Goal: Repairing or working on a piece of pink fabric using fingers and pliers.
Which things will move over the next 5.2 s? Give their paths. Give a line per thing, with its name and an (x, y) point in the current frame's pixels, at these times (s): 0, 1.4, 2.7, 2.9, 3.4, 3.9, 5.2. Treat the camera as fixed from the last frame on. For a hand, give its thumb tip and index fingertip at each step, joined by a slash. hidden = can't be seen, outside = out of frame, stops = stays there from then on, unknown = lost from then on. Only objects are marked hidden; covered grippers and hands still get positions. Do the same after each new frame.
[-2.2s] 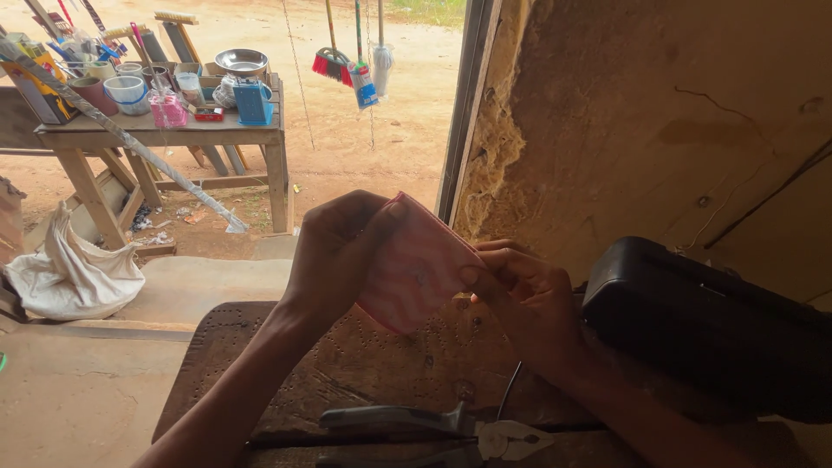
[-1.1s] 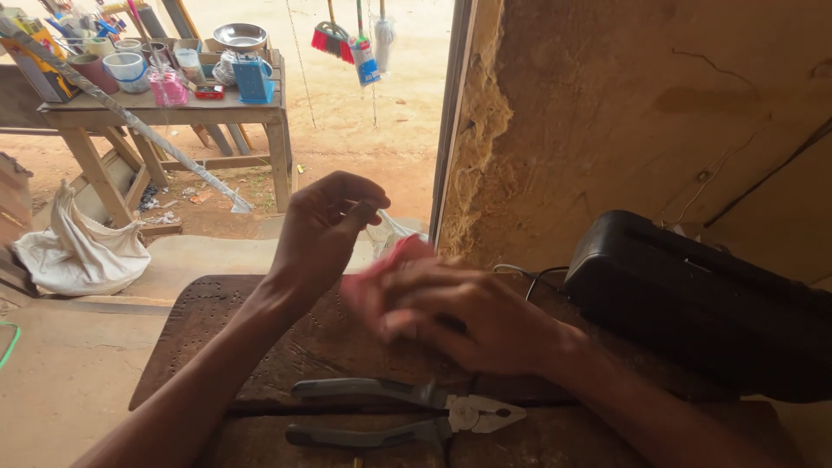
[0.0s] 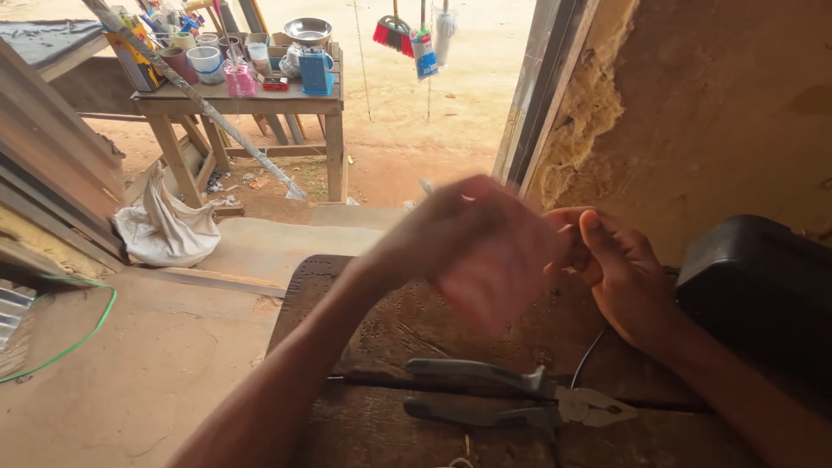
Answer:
pink striped cloth: (497, 260) (494, 298) (526, 237) (532, 254) (527, 233) (544, 238) (539, 240)
left hand: (495, 201)/(501, 197) (491, 198)/(472, 229) (500, 192)/(506, 182) (511, 211)/(515, 185) (481, 201)/(495, 190) (500, 220)/(507, 223) (540, 289)/(549, 197)
right hand: (592, 217)/(546, 222) (511, 305)/(492, 281) (545, 280)/(541, 217) (565, 254)/(560, 223) (564, 241)/(561, 219) (590, 238)/(596, 245) (566, 234)/(567, 200)

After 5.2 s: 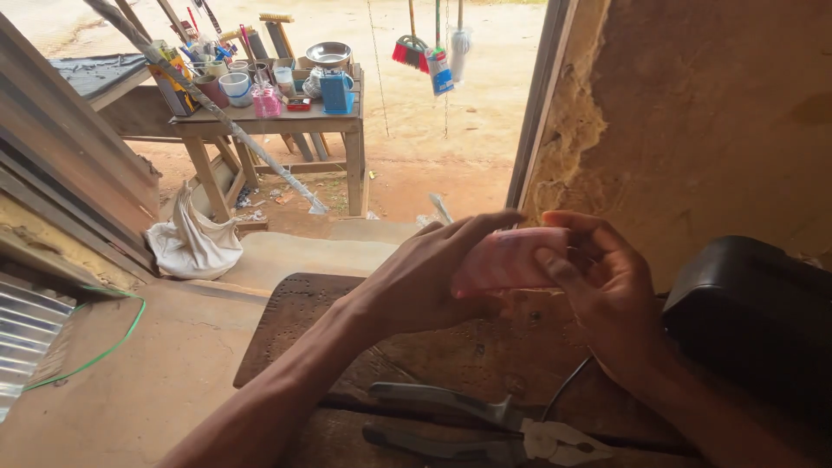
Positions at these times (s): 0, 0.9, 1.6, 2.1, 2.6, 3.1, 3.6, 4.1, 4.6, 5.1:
pink striped cloth: (511, 261) (498, 318) (449, 293) (510, 288) (488, 231) (505, 253) (501, 291) (495, 281) (495, 277) (484, 282)
left hand: (508, 312)/(518, 218) (498, 319)/(500, 280) (455, 288)/(448, 293) (510, 303)/(488, 281) (504, 237)/(514, 203) (528, 276)/(524, 240) (513, 268)/(509, 240) (488, 252)/(499, 239) (468, 230)/(469, 215) (470, 230)/(462, 226)
right hand: (541, 256)/(545, 220) (545, 250)/(522, 242) (535, 258)/(515, 252) (536, 244)/(521, 233) (516, 277)/(515, 244) (524, 267)/(532, 220) (532, 262)/(534, 231) (557, 260)/(564, 255) (555, 250)/(563, 217) (540, 254)/(543, 248)

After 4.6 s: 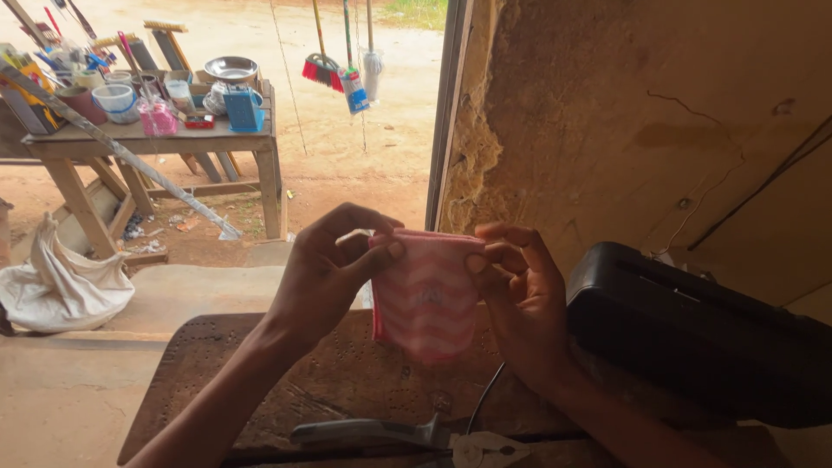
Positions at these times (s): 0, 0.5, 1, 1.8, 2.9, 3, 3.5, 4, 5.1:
pink striped cloth: (424, 295) (414, 301) (403, 302) (418, 283) (427, 274) (427, 274) (415, 289) (423, 289) (430, 276)
left hand: (395, 252)/(395, 237) (397, 253)/(389, 248) (390, 244)/(380, 237) (391, 239)/(395, 239) (410, 263)/(414, 244) (411, 273)/(416, 244) (396, 242)/(421, 243) (420, 266)/(412, 230) (404, 252)/(410, 235)
right hand: (475, 264)/(479, 233) (462, 269)/(465, 262) (461, 271)/(467, 264) (433, 298)/(457, 220) (443, 300)/(442, 259) (444, 294)/(443, 258) (451, 285)/(441, 266) (447, 283)/(445, 275) (472, 275)/(466, 280)

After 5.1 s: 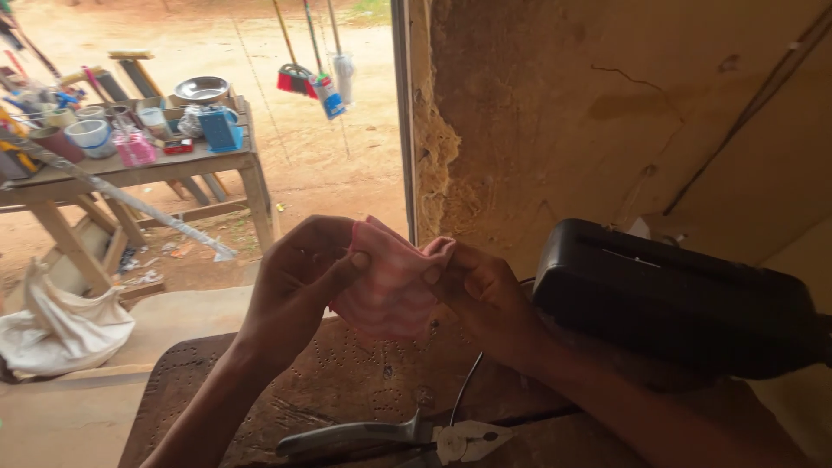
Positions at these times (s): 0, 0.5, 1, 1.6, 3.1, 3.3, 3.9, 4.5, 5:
pink striped cloth: (389, 281) (393, 291) (397, 286) (382, 263) (373, 278) (380, 284) (383, 300) (393, 294) (415, 273)
left hand: (359, 260)/(366, 242) (375, 269)/(385, 257) (375, 264)/(379, 256) (364, 264)/(381, 255) (340, 248)/(351, 232) (342, 250)/(355, 234) (354, 264)/(368, 249) (375, 290)/(375, 279) (387, 301)/(381, 258)
right hand: (429, 276)/(425, 282) (411, 290)/(407, 273) (415, 290)/(406, 251) (395, 300)/(395, 278) (406, 287)/(409, 275) (408, 290)/(411, 262) (385, 335)/(408, 318) (392, 323)/(393, 308) (409, 299)/(399, 274)

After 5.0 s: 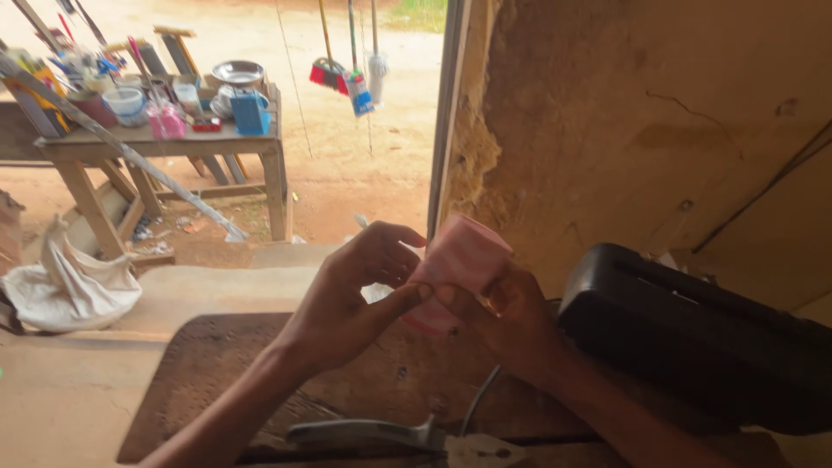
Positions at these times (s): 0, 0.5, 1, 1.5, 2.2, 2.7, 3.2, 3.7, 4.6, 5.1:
pink striped cloth: (456, 268) (442, 274) (439, 265) (439, 274) (446, 311) (440, 286) (437, 296) (434, 298) (434, 304) (435, 305)
left hand: (428, 291)/(426, 250) (413, 275)/(412, 251) (402, 247)/(404, 233) (407, 259)/(409, 263) (433, 285)/(429, 276) (414, 256)/(413, 253) (432, 281)/(429, 269) (429, 286)/(431, 265) (429, 288)/(426, 271) (430, 286)/(427, 272)
right hand: (446, 293)/(437, 268) (458, 279)/(461, 257) (455, 281)/(469, 261) (453, 281)/(453, 267) (448, 289)/(438, 287) (439, 303)/(439, 275) (434, 312)/(437, 294) (439, 312)/(436, 292) (432, 321)/(433, 305) (433, 321)/(435, 307)

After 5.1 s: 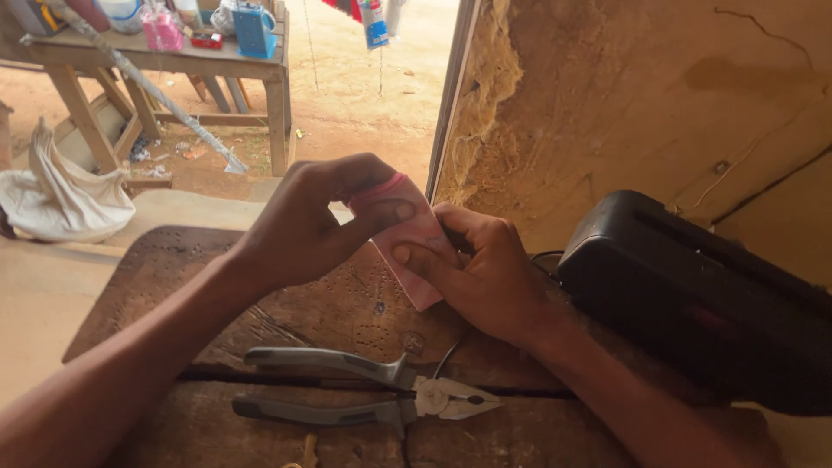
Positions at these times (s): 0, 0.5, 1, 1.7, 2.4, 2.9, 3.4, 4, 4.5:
pink striped cloth: (407, 239) (402, 237) (404, 240) (396, 233) (351, 272) (353, 269) (342, 289) (382, 275) (222, 243)
left hand: (403, 215)/(403, 200) (400, 214)/(399, 199) (404, 215)/(399, 193) (386, 203)/(391, 193) (341, 134)/(360, 142) (361, 167)/(369, 175) (383, 190)/(382, 198) (366, 281)/(417, 215) (202, 263)/(239, 210)
right hand: (401, 256)/(408, 243) (393, 252)/(405, 239) (396, 251)/(394, 230) (397, 257)/(397, 237) (386, 295)/(368, 278) (377, 293)/(378, 282) (374, 293)/(374, 295) (412, 258)/(410, 210) (408, 259)/(415, 196)

